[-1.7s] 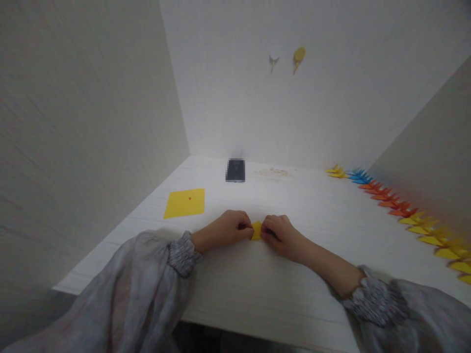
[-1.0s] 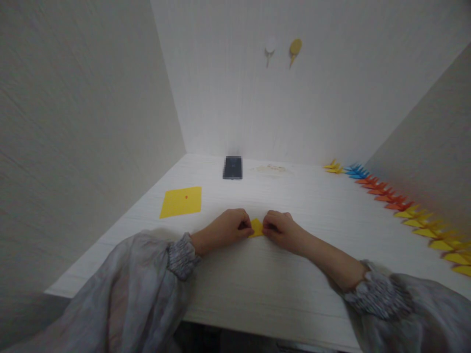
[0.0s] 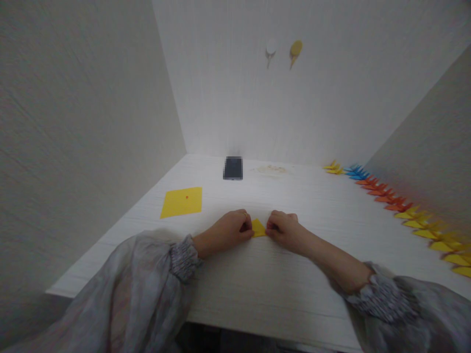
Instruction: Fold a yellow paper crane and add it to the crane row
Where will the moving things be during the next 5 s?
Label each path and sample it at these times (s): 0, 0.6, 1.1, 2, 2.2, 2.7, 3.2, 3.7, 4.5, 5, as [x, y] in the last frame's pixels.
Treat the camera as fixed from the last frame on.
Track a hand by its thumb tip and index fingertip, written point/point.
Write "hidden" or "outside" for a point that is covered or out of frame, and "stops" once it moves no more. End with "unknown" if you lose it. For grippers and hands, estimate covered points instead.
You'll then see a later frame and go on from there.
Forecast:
left hand: [251, 231]/[250, 232] [252, 232]/[250, 233] [253, 232]/[251, 233] [252, 232]/[250, 233] [253, 232]/[251, 233] [253, 232]/[251, 232] [253, 233]/[252, 232] [253, 233]/[253, 232] [255, 233]/[254, 231] [261, 237]/[253, 228]
right hand: [269, 230]/[269, 233] [272, 227]/[276, 230] [271, 234]/[272, 235] [272, 237]/[274, 239] [269, 236]/[271, 235] [271, 234]/[271, 239] [267, 244]/[258, 243] [270, 244]/[260, 245] [269, 246]/[263, 248] [268, 245]/[264, 249]

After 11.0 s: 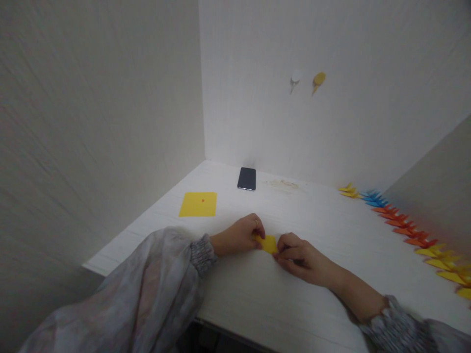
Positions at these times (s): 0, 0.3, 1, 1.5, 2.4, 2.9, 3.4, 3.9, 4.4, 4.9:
folded yellow origami paper: [269, 243] [268, 243] [268, 250] stops
left hand: [261, 248]/[263, 240] [264, 245]/[268, 246] [266, 247]/[271, 249] [266, 256]/[273, 256] [269, 259]/[267, 253] [269, 263]/[267, 252] [269, 261]/[269, 253] [269, 263]/[268, 253] stops
right hand: [280, 262]/[277, 269] [277, 267]/[263, 260] [280, 254]/[274, 256] [274, 244]/[276, 250] [272, 245]/[274, 249] stops

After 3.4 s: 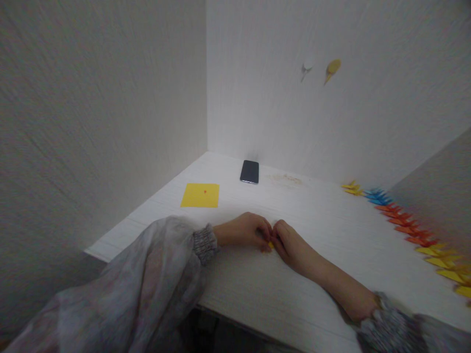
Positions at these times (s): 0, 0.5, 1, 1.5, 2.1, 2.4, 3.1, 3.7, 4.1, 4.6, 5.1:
folded yellow origami paper: [270, 245] [269, 245] [268, 244] [269, 244] [272, 239] stops
left hand: [270, 253]/[269, 245] [270, 255]/[269, 245] [269, 256]/[269, 244] [268, 257]/[267, 242] [268, 255]/[271, 253] [268, 255]/[270, 252] [267, 252]/[272, 254] [268, 262]/[272, 254] unknown
right hand: [272, 237]/[273, 242] [271, 236]/[273, 242] [274, 236]/[272, 241] [273, 236]/[272, 241] [279, 235]/[277, 238] [278, 236]/[277, 238] [274, 234]/[276, 241] [274, 236]/[277, 242] [276, 235]/[280, 239] stops

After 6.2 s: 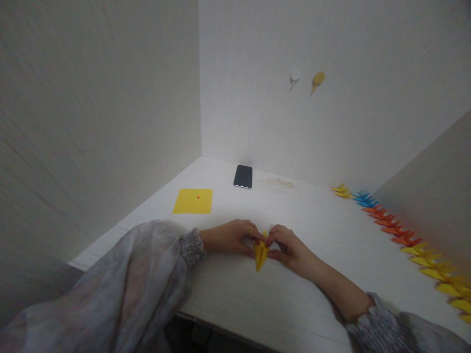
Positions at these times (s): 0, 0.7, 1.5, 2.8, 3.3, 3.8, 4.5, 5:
folded yellow origami paper: [261, 252] [268, 240] [262, 238] [262, 234] [265, 232] stops
left hand: [257, 257]/[268, 246] [263, 242]/[263, 238] [260, 232]/[265, 233] [266, 238]/[270, 231] [266, 244]/[268, 218] [263, 240]/[268, 218] [261, 238]/[269, 217] [260, 237]/[269, 218]
right hand: [267, 253]/[266, 248] [279, 246]/[277, 250] [272, 251]/[262, 250] [273, 238]/[270, 242] [271, 238]/[268, 231] [269, 230]/[265, 232] [268, 231]/[266, 232] [267, 235]/[265, 233]

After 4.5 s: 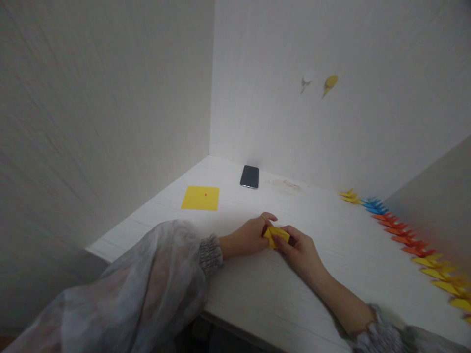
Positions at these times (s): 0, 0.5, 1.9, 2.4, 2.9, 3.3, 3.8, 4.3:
left hand: [269, 242]/[277, 222] [267, 241]/[277, 223] [272, 248]/[280, 226] [279, 245]/[280, 225] [270, 242]/[280, 226] [280, 238]/[281, 226] stops

